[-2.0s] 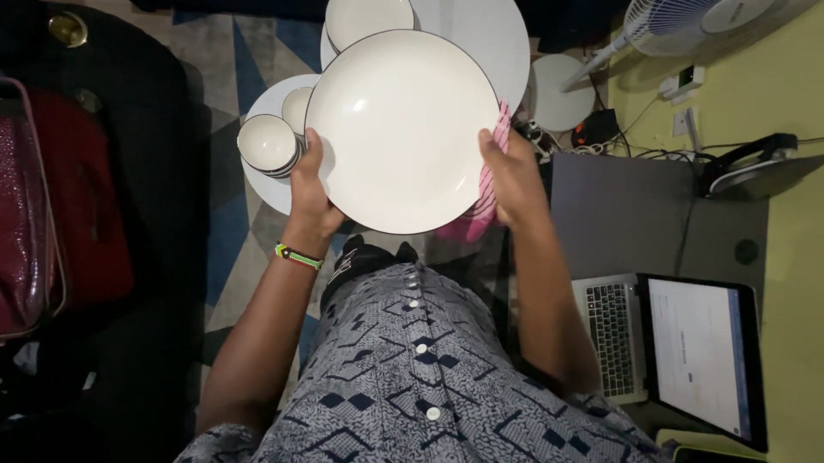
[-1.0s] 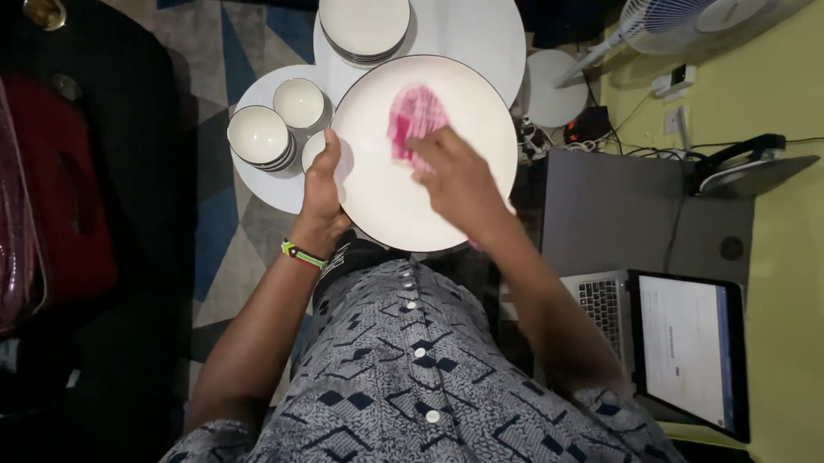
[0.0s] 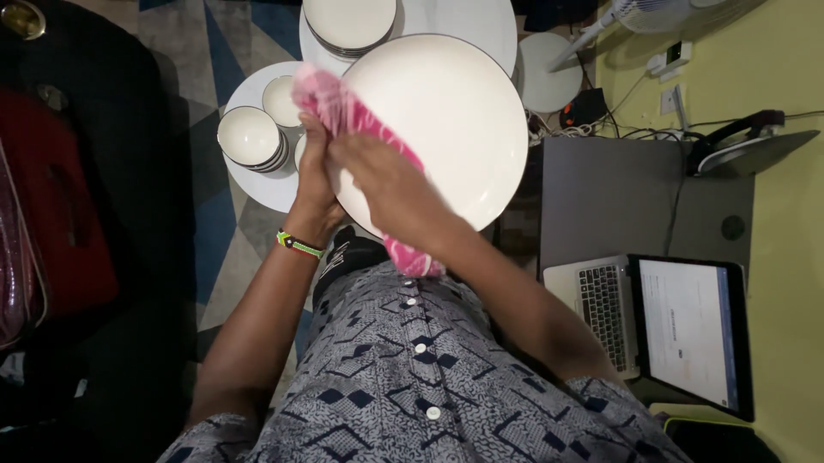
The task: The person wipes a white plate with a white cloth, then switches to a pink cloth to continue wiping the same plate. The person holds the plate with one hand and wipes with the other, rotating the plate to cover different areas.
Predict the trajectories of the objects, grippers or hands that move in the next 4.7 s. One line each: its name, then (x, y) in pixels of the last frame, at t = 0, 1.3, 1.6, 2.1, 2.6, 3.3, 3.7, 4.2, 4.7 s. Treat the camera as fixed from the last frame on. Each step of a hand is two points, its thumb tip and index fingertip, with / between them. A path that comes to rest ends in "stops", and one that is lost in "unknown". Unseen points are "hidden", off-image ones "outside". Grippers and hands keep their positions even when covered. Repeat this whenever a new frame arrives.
large white plate with dark rim: (427, 136) (385, 120) (395, 124) (411, 141) (382, 130) (396, 126) (374, 117) (417, 137) (382, 125)
pink patterned cloth: (373, 148) (451, 131) (404, 130) (379, 146) (437, 173) (404, 132) (404, 164) (394, 144) (365, 171)
left hand: (303, 112)/(359, 101) (278, 114)/(325, 97) (288, 116)/(334, 103) (303, 130)/(356, 133) (278, 123)/(326, 110) (290, 125)/(337, 112) (269, 125)/(316, 106) (313, 128)/(361, 121) (277, 124)/(324, 107)
right hand: (358, 175)/(330, 143) (475, 129)/(491, 86) (380, 196)/(350, 154) (367, 172)/(332, 149) (433, 218)/(407, 212) (410, 112)/(389, 73) (406, 189)/(376, 163) (382, 120)/(397, 51) (365, 228)/(334, 184)

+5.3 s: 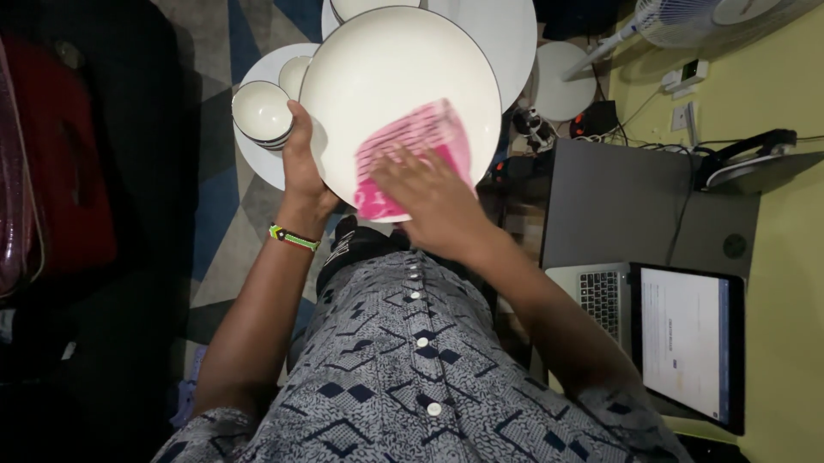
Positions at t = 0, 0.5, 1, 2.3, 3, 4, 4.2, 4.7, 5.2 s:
large white plate with dark rim: (400, 113) (422, 130) (412, 118) (424, 130) (404, 129) (414, 131) (422, 138) (406, 131) (414, 125)
pink patterned cloth: (409, 157) (426, 135) (405, 165) (409, 135) (373, 166) (386, 146) (403, 132) (427, 155) (384, 162)
left hand: (291, 101)/(342, 85) (315, 111)/(368, 102) (301, 106)/(352, 91) (316, 114)/(363, 116) (288, 112)/(355, 110) (310, 113)/(357, 108) (322, 122)/(365, 118) (304, 119)/(348, 108) (309, 114)/(355, 111)
right hand: (403, 206)/(372, 165) (409, 140)/(432, 76) (396, 208)/(373, 164) (394, 136)/(394, 64) (380, 207)/(324, 169) (378, 201)/(352, 153) (374, 145)/(366, 91) (431, 159)/(427, 113) (372, 168)/(349, 136)

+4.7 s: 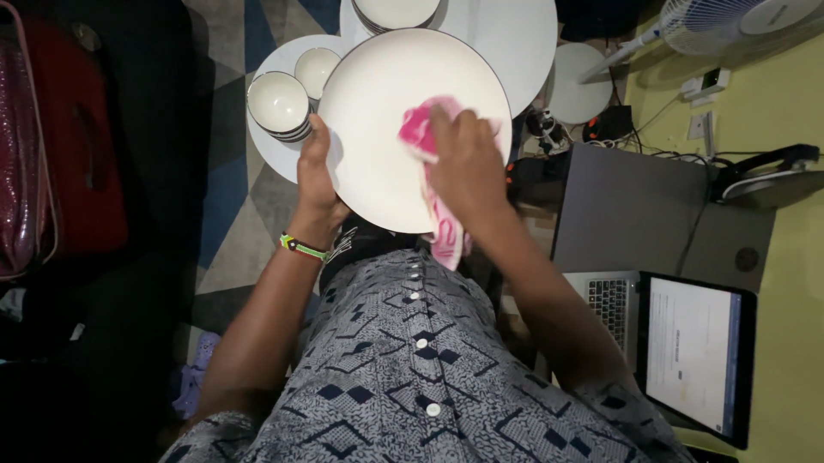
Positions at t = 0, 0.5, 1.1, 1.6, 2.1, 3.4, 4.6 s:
large white plate with dark rim: (415, 130) (422, 124) (428, 137) (409, 126) (417, 120) (398, 106) (428, 142)
pink patterned cloth: (435, 154) (392, 161) (418, 129) (381, 173) (419, 150) (367, 189) (391, 199)
left hand: (311, 116)/(356, 105) (316, 112)/(363, 109) (321, 113)/(380, 118) (305, 115)/(347, 108) (313, 107)/(358, 97) (294, 110)/(338, 97) (327, 118)/(371, 117)
right hand: (439, 158)/(435, 112) (379, 167)/(357, 135) (405, 114)/(400, 60) (398, 206)/(352, 199) (394, 198)/(387, 140) (370, 212)/(365, 167) (401, 216)/(364, 184)

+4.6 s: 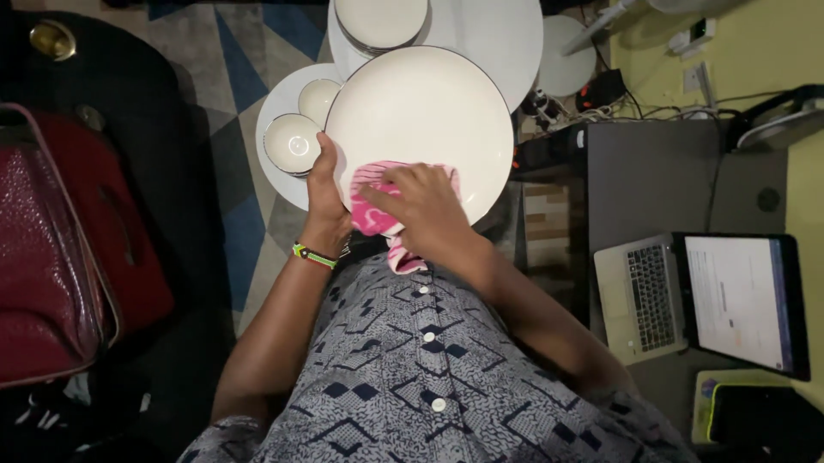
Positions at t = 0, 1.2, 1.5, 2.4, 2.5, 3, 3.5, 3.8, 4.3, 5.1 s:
large white plate with dark rim: (420, 141) (435, 160) (425, 165) (394, 157) (396, 152) (406, 144) (413, 146) (412, 153) (388, 129) (392, 131)
pink patterned cloth: (393, 202) (403, 196) (425, 164) (481, 142) (517, 131) (559, 171) (401, 179) (428, 136) (429, 168) (423, 138)
left hand: (320, 135)/(362, 127) (334, 127)/(380, 129) (324, 127)/(371, 130) (297, 124)/(341, 120) (294, 122)/(342, 116) (303, 113)/(353, 105) (305, 120)/(357, 120) (311, 126)/(353, 121) (284, 117)/(330, 103) (291, 119)/(341, 111)
right hand: (406, 217)/(365, 192) (388, 192)/(366, 163) (401, 148)/(387, 114) (507, 149)/(490, 121) (563, 138)/(540, 110) (593, 158)/(566, 134) (388, 213)/(363, 185) (371, 164)/(358, 129) (435, 176)/(430, 157) (410, 107)/(429, 73)

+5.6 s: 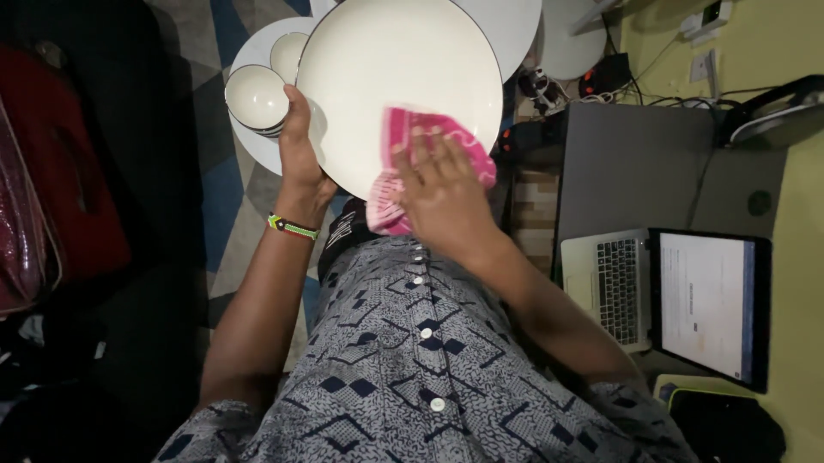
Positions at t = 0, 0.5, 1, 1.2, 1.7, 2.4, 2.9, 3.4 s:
large white plate with dark rim: (399, 98) (426, 113) (396, 99) (382, 91) (398, 87) (416, 109) (410, 99) (438, 114)
pink patterned cloth: (422, 165) (401, 156) (449, 123) (426, 155) (378, 158) (405, 143) (402, 177) (399, 163)
left hand: (289, 86)/(336, 68) (317, 100)/(363, 94) (290, 91)/(339, 79) (276, 89)/(324, 74) (285, 86)/(330, 72) (299, 96)/(354, 84) (297, 92)/(342, 78) (319, 97)/(374, 87)
right hand: (390, 192)/(403, 150) (355, 176)/(351, 112) (417, 121)/(454, 71) (411, 174)/(433, 133) (348, 201)/(343, 144) (403, 92)/(424, 32) (413, 183)/(410, 136) (343, 177)/(356, 107)

